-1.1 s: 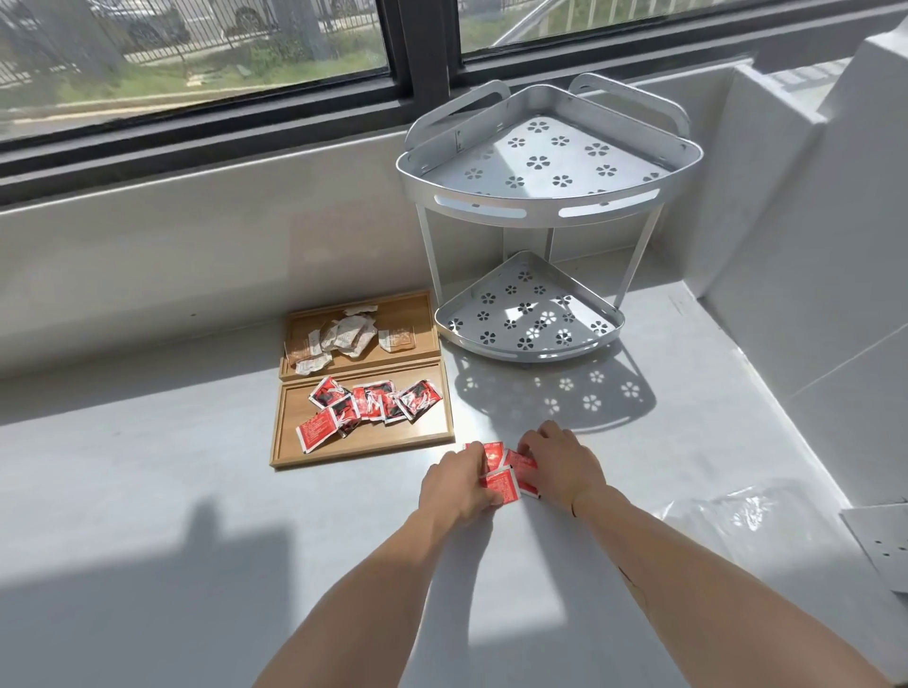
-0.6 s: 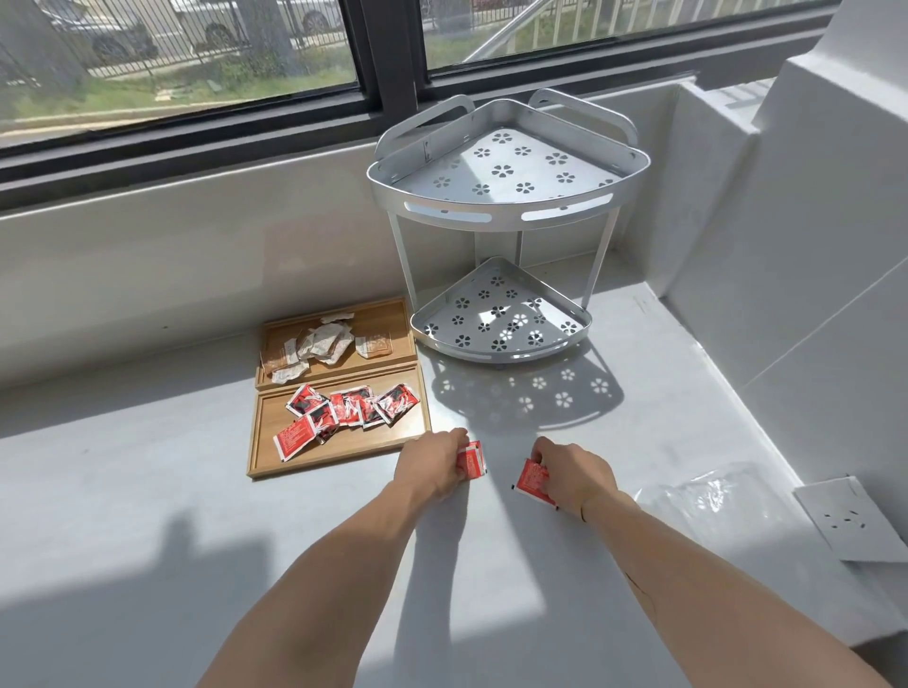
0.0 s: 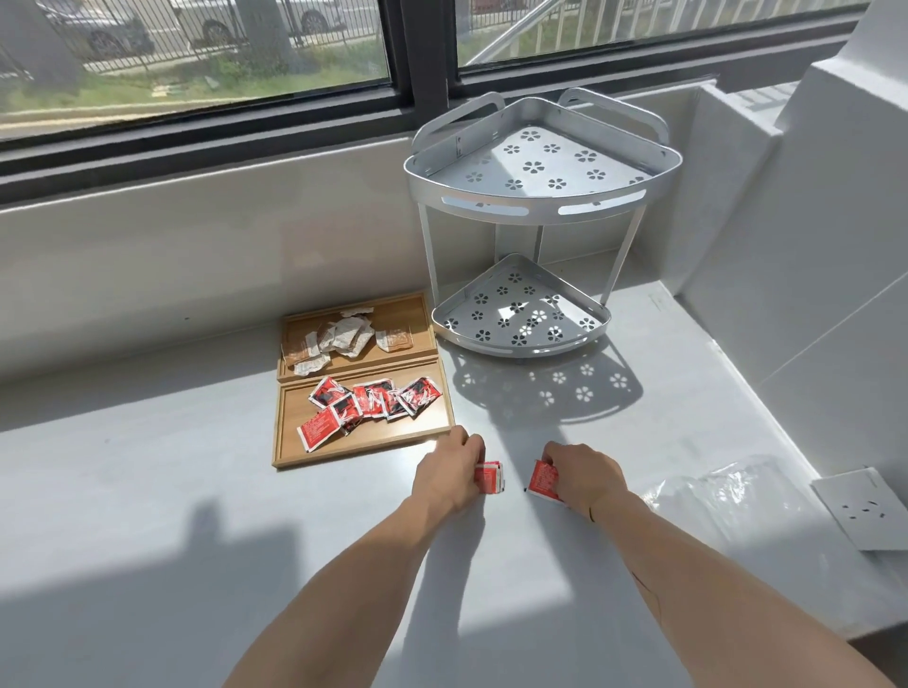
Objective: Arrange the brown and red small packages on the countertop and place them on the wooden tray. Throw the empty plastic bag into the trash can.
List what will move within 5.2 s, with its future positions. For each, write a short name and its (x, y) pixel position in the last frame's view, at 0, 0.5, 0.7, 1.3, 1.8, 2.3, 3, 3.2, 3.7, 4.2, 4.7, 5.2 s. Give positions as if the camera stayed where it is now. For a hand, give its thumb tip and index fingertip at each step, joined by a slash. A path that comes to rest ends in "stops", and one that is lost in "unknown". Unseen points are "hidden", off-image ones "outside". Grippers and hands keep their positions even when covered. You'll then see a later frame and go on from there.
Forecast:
bunch of red packets: (488, 478) (396, 492) (343, 486) (311, 429) (323, 421) (322, 418) stops
bunch of red packets: (543, 479) (450, 487) (414, 475) (395, 422) stops
clear plastic bag: (681, 511) (681, 511) (681, 511) (681, 511) (681, 511) (681, 511) (681, 511) (681, 511) (681, 511) (681, 511) (674, 575) (684, 620)
clear plastic bag: (759, 508) (759, 508) (759, 508) (759, 508) (759, 508) (759, 508) (759, 508) (759, 508) (759, 508) (759, 508) (744, 529) outside
left hand: (475, 474)/(471, 458) (379, 491)/(381, 477) (328, 484)/(331, 474) (300, 431)/(304, 417) (315, 417)/(313, 400) (311, 417)/(308, 392) (330, 491)/(333, 468) (366, 492)/(369, 468) (540, 522)/(530, 490) (700, 525)/(679, 454) (666, 508)/(666, 487) (674, 536)/(672, 545)
right hand: (562, 474)/(547, 461) (457, 477)/(449, 468) (414, 464)/(411, 461) (398, 412)/(391, 412) (386, 403)/(386, 395) (387, 409)/(391, 403) (431, 465)/(437, 451) (485, 484)/(487, 468) (740, 582)/(730, 561) (866, 612)/(887, 581) (834, 602)/(862, 575) outside

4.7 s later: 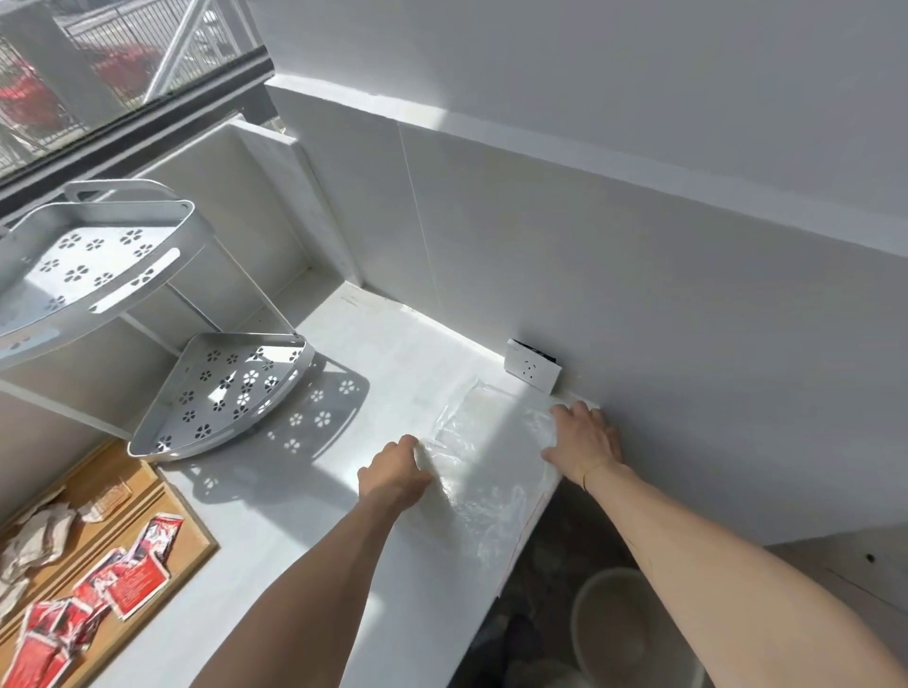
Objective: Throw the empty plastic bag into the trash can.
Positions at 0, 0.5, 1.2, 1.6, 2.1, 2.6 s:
clear plastic bag: (475, 504) (489, 537) (644, 640) (635, 686) (612, 653) (602, 626)
clear plastic bag: (497, 431) (577, 509) outside outside (662, 676) (632, 649)
left hand: (417, 468)/(417, 448) (425, 488)/(427, 497) (631, 604)/(628, 590) (639, 671)/(639, 650) (611, 644)/(614, 621) (609, 629)/(603, 604)
right hand: (547, 446)/(556, 412) (612, 492)/(605, 476) outside outside outside (649, 660)/(647, 660)

